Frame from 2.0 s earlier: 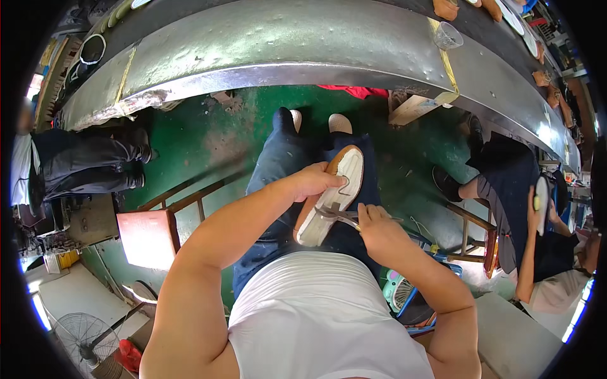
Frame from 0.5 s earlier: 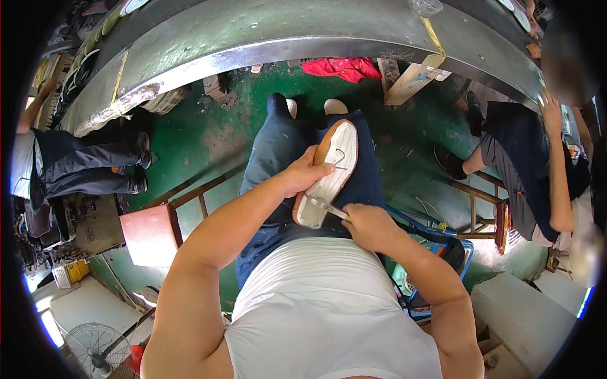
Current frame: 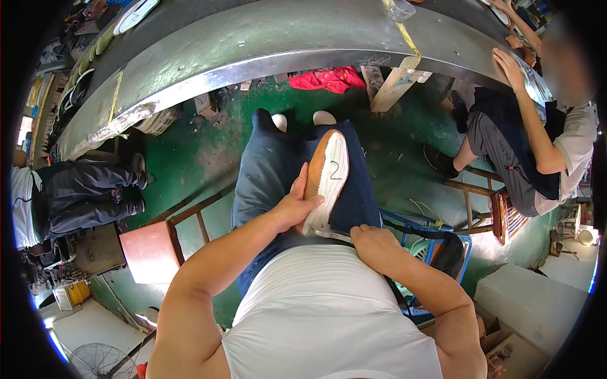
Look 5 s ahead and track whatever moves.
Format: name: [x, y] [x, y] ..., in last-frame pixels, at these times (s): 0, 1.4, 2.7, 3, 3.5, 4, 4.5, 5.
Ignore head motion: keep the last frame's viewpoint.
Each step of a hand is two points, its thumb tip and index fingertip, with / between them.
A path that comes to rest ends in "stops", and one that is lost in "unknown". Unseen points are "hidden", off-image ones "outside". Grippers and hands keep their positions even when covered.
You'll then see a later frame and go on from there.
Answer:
metal lasting pliers: [340, 237] [362, 196] [333, 187] [332, 174] [332, 174] [332, 174] [332, 174] hidden
tan suede shoe marked 2: [324, 184] [258, 128] outside outside outside outside outside outside
left hand: [322, 200]/[304, 166] [231, 127]/[280, 119] outside outside outside outside outside outside
right hand: [355, 242]/[359, 238] [361, 205]/[356, 215] [339, 170]/[343, 160] [279, 65]/[301, 9] [290, 18]/outside outside [401, 1]/[416, 3] [400, 2]/[416, 6]

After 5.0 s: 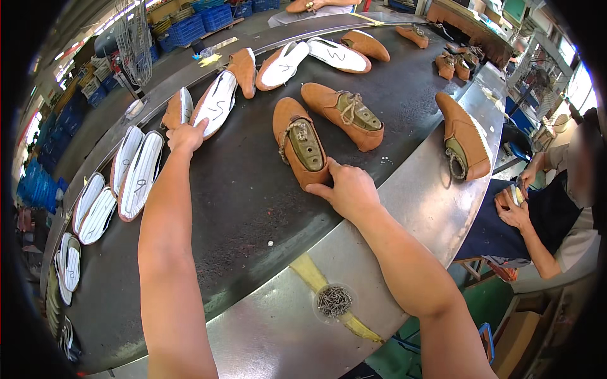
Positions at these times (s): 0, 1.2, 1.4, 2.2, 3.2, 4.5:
metal lasting pliers: hidden outside outside [438, 344] [347, 367] outside
tan suede shoe marked 2: [301, 144] outside stops
tan suede shoe marked 5: [214, 104] outside outside outside outside outside
tan suede shoe marked 5: [177, 111] outside stops
left hand: [207, 118]/[187, 129] outside outside outside outside outside
right hand: [312, 188]/[333, 167] outside outside [440, 367]/[442, 360] outside outside

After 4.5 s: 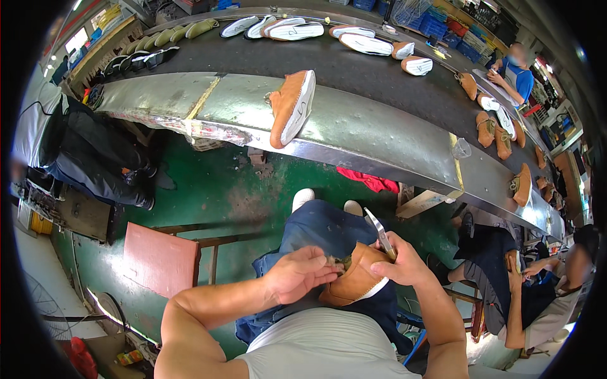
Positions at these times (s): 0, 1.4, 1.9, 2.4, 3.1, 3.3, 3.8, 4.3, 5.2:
metal lasting pliers: [382, 237] [366, 267] [350, 250] [358, 223] [378, 278] [393, 265] [365, 282] [372, 266] [387, 267]
tan suede shoe marked 5: [357, 277] [335, 264] [331, 259] [334, 259] [355, 265] stops
left hand: [326, 247]/[324, 253] [339, 240]/[340, 220] [330, 232]/[334, 216] [331, 227]/[333, 213] [337, 280]/[346, 245] [342, 283]/[349, 247] [341, 264]/[342, 259] [343, 261]/[343, 246] [348, 295]/[334, 254]
right hand: [371, 268]/[377, 247] [367, 276]/[357, 277] [358, 268]/[361, 262] [364, 242]/[363, 243] [363, 284]/[365, 275] [386, 285]/[390, 282] [379, 299]/[380, 291] [380, 278]/[383, 266] [381, 285]/[383, 287]

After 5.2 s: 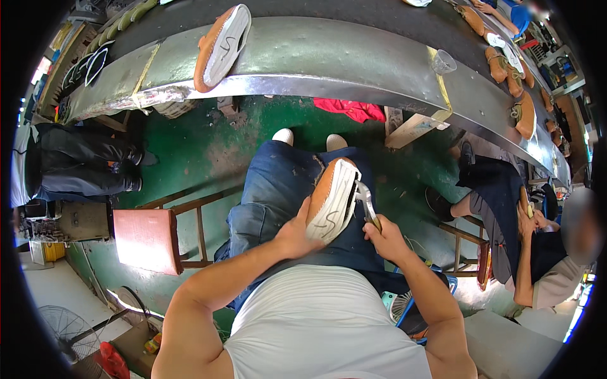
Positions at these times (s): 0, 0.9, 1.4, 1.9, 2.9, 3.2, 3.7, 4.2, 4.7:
metal lasting pliers: [369, 207] [357, 214] [363, 199] [341, 206] [345, 162] [342, 181] [342, 225] [335, 225] [344, 236]
left hand: [325, 242]/[305, 196] [323, 195]/[322, 189] [328, 169]/[334, 176] [318, 180]/[325, 181] [333, 185]/[328, 182] [334, 187]/[329, 184] [337, 190]/[337, 186] [331, 188]/[333, 183] [341, 204]/[336, 185]
right hand: [364, 228]/[367, 230] [366, 235]/[366, 211] [378, 218]/[386, 215] [339, 226]/[344, 226] [352, 182]/[361, 191] [349, 194]/[363, 198] [364, 241]/[360, 215] [348, 242]/[352, 236] [354, 254]/[359, 246]

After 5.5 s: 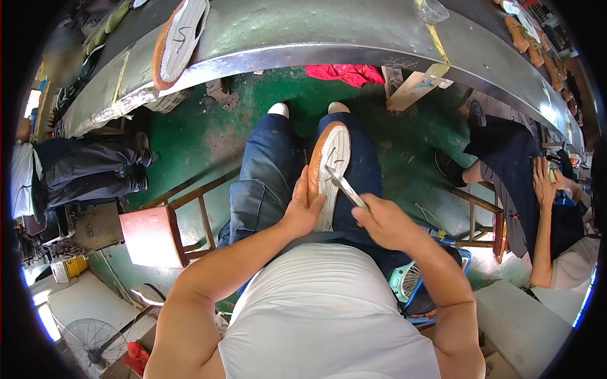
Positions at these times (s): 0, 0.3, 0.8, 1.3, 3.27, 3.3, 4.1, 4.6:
metal lasting pliers: [347, 189] [355, 190] [360, 189] [365, 182] [295, 151] [302, 154] [375, 175] [340, 196]
tan suede shoe marked 5: [328, 176] [326, 178] outside outside stops
tan suede shoe marked 5: [179, 40] [179, 40] [179, 40] [179, 40] [294, 180] [293, 180] [332, 175] [333, 177]
left hand: [322, 198]/[301, 167] [319, 213]/[302, 171] outside outside [275, 149]/[275, 128] [275, 150]/[275, 128] [315, 206]/[321, 162] [301, 165]/[313, 163]
right hand: [351, 219]/[360, 219] [357, 208]/[361, 214] [365, 200]/[356, 208] [370, 192]/[359, 203] [305, 172]/[316, 172] [306, 171]/[319, 171] [369, 199]/[375, 194] [353, 214]/[360, 206]

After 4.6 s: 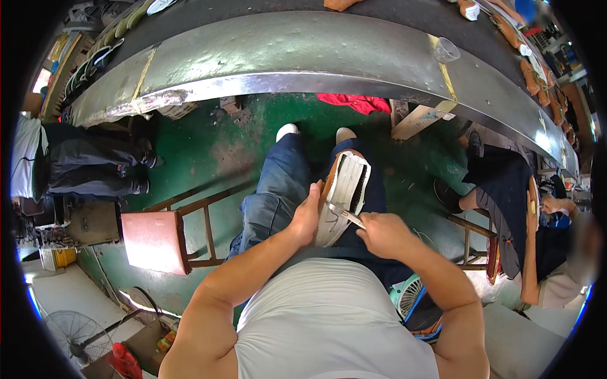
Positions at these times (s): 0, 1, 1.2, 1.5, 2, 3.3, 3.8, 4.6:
metal lasting pliers: [349, 216] [357, 186] [372, 198] [393, 206] [368, 210] [385, 198] [360, 224] [355, 234]
tan suede shoe marked 5: [340, 198] [341, 192] [340, 192] [342, 180] [340, 196] [344, 193] [342, 195] [347, 196]
left hand: [314, 185]/[323, 184] [326, 208]/[319, 178] [328, 226]/[318, 187] [325, 186]/[319, 148] [329, 194]/[323, 185] [351, 184]/[342, 175] [352, 186]/[347, 183] [342, 212]/[335, 177]
right hand: [360, 233]/[367, 226] [363, 203]/[371, 204] [372, 217]/[373, 216] [383, 226]/[383, 221] [376, 233]/[376, 223] [387, 210]/[384, 220] [373, 241]/[374, 231] [367, 252]/[371, 249]

